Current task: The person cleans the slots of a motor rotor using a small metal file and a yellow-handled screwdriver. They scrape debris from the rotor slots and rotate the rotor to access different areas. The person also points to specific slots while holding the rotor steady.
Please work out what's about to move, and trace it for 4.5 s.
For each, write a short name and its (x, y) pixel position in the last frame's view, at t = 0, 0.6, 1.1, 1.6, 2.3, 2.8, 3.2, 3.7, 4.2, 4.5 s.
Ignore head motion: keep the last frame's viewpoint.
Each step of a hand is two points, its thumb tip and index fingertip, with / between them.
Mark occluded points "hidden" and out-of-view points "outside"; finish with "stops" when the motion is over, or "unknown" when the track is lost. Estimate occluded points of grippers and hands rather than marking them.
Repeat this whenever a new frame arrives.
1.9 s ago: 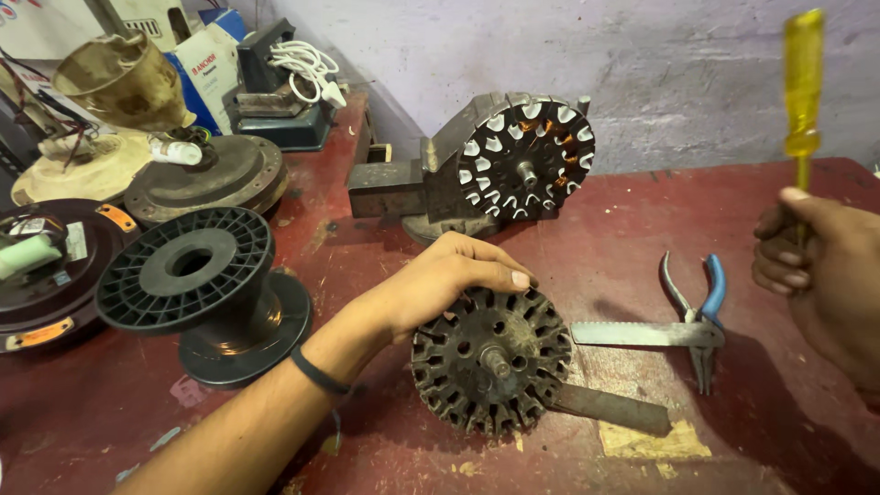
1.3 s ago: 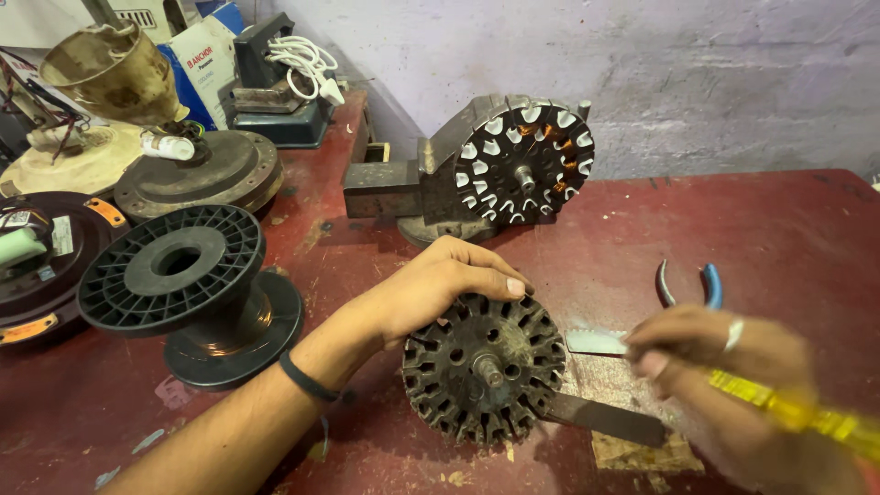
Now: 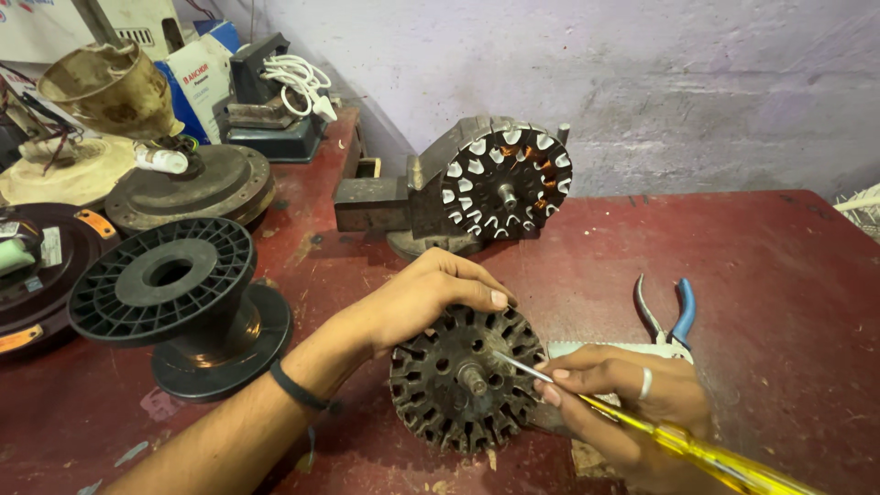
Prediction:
yellow-handled screwdriver: (653, 432) (634, 442) (635, 437) (637, 437) (648, 368) (645, 364) (645, 362) (637, 354) (638, 359) (634, 350)
right hand: (555, 401)/(560, 394) (550, 409)/(548, 399) (547, 401)/(552, 393) (545, 409)/(549, 399) (570, 365)/(558, 364) (560, 360)/(551, 364) (556, 357)/(546, 363) (553, 354)/(545, 364) stops

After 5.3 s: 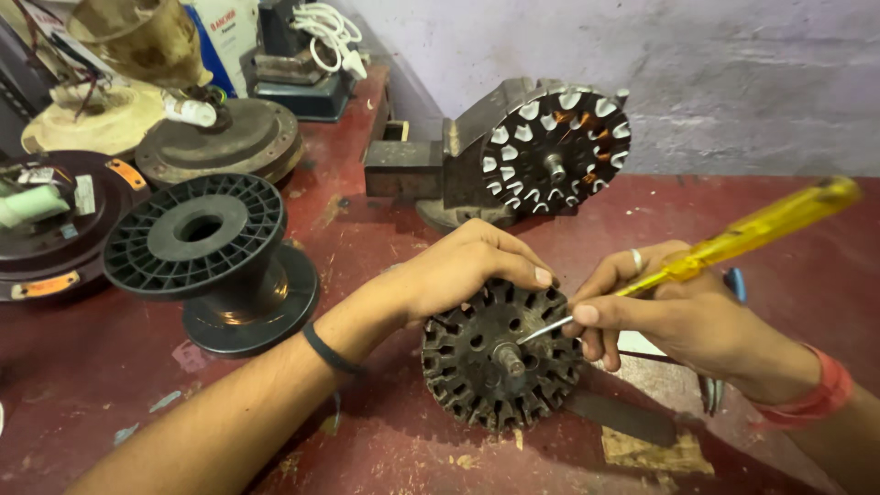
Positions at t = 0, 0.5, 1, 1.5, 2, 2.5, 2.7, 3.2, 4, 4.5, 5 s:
yellow-handled screwdriver: (667, 274) (647, 293) (641, 282) (723, 370) (704, 383) (584, 374) (541, 358) (531, 354) (525, 355) (529, 354) (520, 349)
left hand: (539, 277)/(549, 284) (542, 277)/(552, 285) (539, 276)/(554, 284) (541, 278)/(553, 286) (543, 280)/(551, 285) (539, 280)/(551, 287) (538, 282)/(554, 285) (538, 283)/(558, 288) (542, 286)/(564, 292) stops
right hand: (584, 309)/(578, 315) (564, 324)/(560, 331) (547, 330)/(551, 338) (605, 348)/(609, 339) (790, 359)/(758, 354) (600, 404)/(564, 346) (595, 407)/(550, 351) (587, 422)/(534, 355) (587, 442)/(549, 366) (603, 446)/(541, 361) (604, 438)/(540, 362)

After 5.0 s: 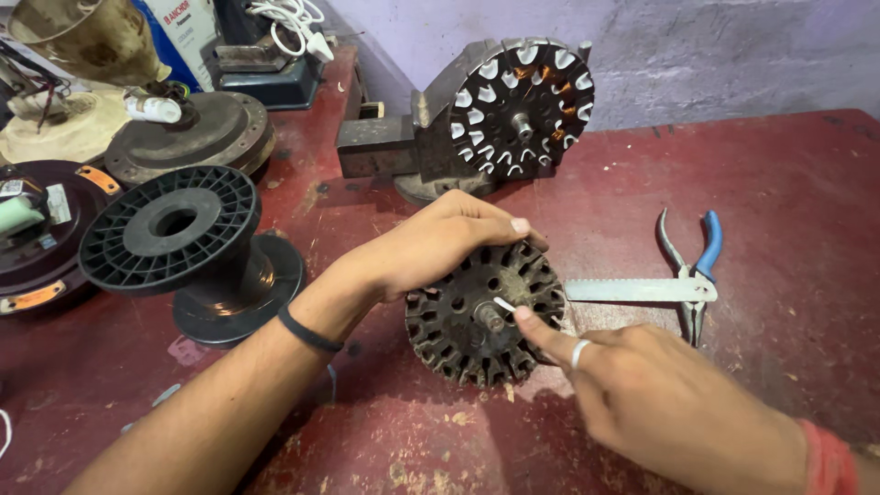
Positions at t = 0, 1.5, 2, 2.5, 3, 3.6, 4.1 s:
yellow-handled screwdriver: (507, 307) (504, 303) (512, 304) (497, 299) (515, 310) (491, 297) (510, 303)
right hand: (594, 380)/(528, 317) (585, 377)/(523, 307) (592, 373)/(524, 306) (579, 365)/(513, 303) (583, 362)/(508, 300) (581, 352)/(500, 292) (592, 363)/(514, 302)

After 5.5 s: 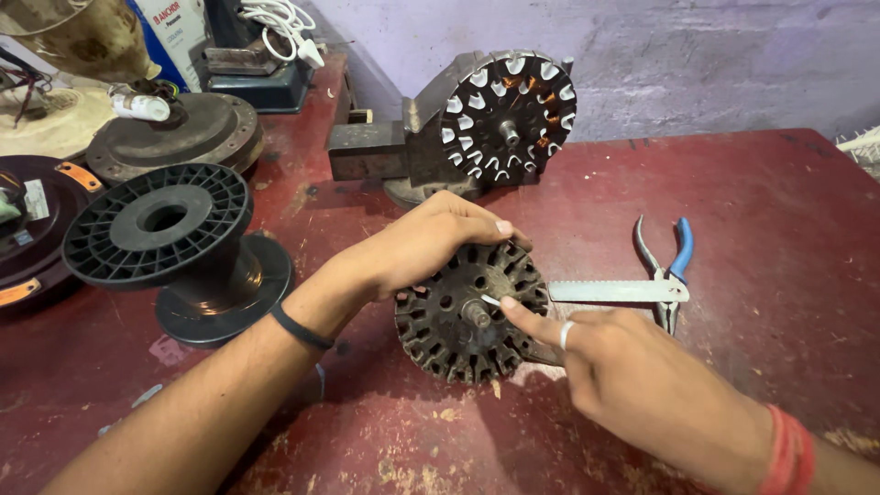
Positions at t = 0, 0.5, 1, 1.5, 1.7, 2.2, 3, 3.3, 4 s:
yellow-handled screwdriver: (494, 301) (481, 291) (490, 295) (497, 299) (486, 291) (492, 296) (648, 242) (648, 245) (702, 265)
flat dark metal file: (546, 353) (546, 353) (546, 353) (546, 353) (546, 353) (546, 353) (546, 353) (546, 353) (612, 325)
right hand: (568, 359)/(499, 298) (566, 367)/(508, 301) (565, 371)/(507, 298) (568, 368)/(502, 294) (566, 368)/(504, 293) (566, 363)/(501, 290) (659, 250)/(640, 237) (653, 253)/(629, 235) (619, 341)/(625, 327)

